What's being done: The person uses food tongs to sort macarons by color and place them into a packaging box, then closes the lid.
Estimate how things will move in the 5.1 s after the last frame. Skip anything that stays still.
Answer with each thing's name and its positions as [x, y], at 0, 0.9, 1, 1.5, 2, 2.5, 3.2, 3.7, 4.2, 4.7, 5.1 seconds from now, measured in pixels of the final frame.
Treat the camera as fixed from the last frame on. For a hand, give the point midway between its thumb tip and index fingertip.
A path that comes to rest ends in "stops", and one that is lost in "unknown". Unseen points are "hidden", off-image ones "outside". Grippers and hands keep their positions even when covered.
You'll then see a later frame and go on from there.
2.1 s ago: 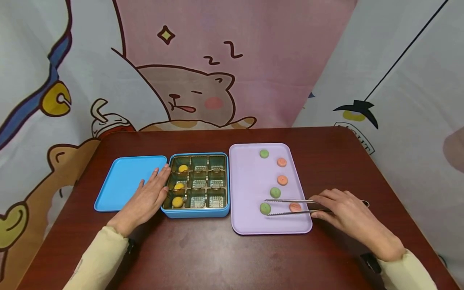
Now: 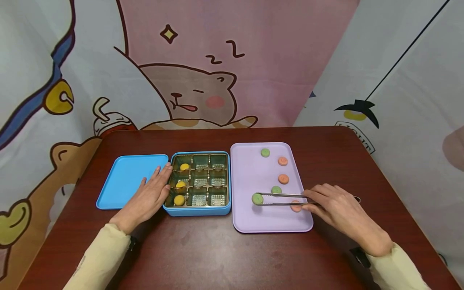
metal food tongs: [300, 200] [287, 191] [285, 190] [269, 186] [253, 185] [241, 186] [237, 187] [237, 187] [251, 181] [287, 179] [307, 183]
green macaron: [257, 198] [243, 190] [240, 190] [224, 187] [210, 188] [199, 191] [198, 194] [198, 199] stops
right hand: [307, 203] [293, 194] [290, 193] [275, 189] [259, 187] [247, 187] [244, 189] [243, 189] [257, 183] [294, 182] [316, 188]

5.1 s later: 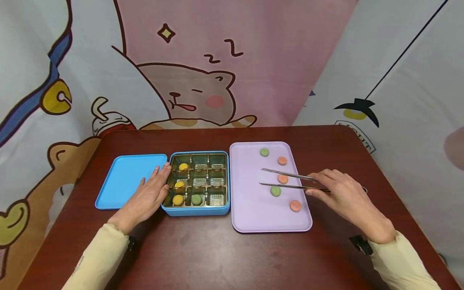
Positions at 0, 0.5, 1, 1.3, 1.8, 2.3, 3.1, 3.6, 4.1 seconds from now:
metal food tongs: [306, 182] [319, 189] [320, 191] [319, 191] [318, 193] [316, 193] [301, 186] [283, 179] [266, 174]
green macaron: [276, 191] [276, 191] [276, 191] [276, 191] [275, 192] [275, 192] [259, 184] [240, 178] [223, 176]
right hand: [315, 187] [327, 194] [327, 195] [327, 195] [326, 196] [323, 196] [308, 190] [289, 183] [272, 178]

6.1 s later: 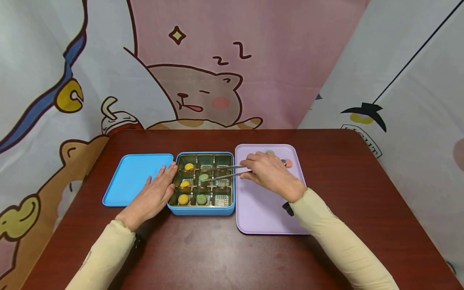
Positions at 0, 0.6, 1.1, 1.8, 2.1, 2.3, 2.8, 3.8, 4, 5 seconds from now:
metal food tongs: [240, 170] [252, 164] [281, 158] [302, 162] [304, 161] [303, 162] [303, 163] [301, 165] [301, 165] [283, 163]
green macaron: [270, 152] [270, 152] [270, 152] [270, 152] [270, 152] [270, 152] [269, 155] [266, 159] [266, 159] [245, 159]
right hand: [247, 173] [258, 167] [288, 161] [310, 166] [312, 165] [311, 165] [310, 166] [307, 168] [307, 168] [290, 166]

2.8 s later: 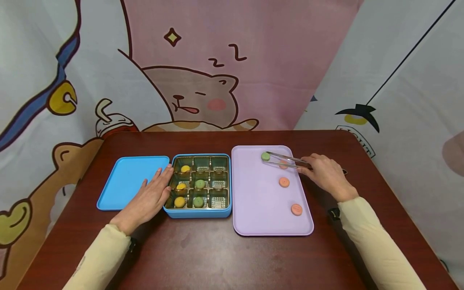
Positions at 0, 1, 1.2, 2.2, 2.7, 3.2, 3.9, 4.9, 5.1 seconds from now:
metal food tongs: [299, 164] [297, 166] [297, 166] [279, 164] [264, 161] [245, 160] [237, 159] [266, 155] [280, 156]
green macaron: [265, 156] [263, 160] [263, 161] [241, 161] [224, 160] [207, 160] [202, 162] [203, 169] [203, 169]
right hand: [306, 166] [303, 169] [303, 169] [286, 167] [269, 164] [250, 162] [242, 161] [272, 158] [286, 160]

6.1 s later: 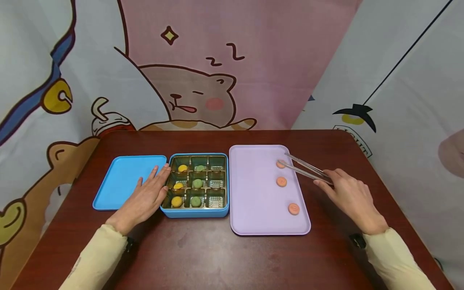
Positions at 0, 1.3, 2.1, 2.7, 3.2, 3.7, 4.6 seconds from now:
metal food tongs: [317, 174] [312, 179] [310, 178] [297, 178] [280, 185] [271, 191] [261, 195]
pink macaron: [281, 164] [277, 166] [275, 165] [258, 164] [240, 174] [227, 185] [217, 196]
right hand: [326, 179] [319, 184] [317, 183] [304, 183] [287, 188] [275, 195] [265, 199]

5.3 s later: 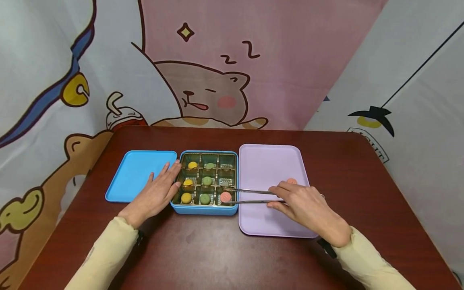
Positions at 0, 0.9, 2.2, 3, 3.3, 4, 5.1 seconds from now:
metal food tongs: [269, 197] [286, 191] [278, 191] [273, 185] [268, 183] [264, 184] [265, 179]
right hand: [275, 201] [291, 194] [283, 195] [279, 187] [275, 184] [270, 186] [272, 178]

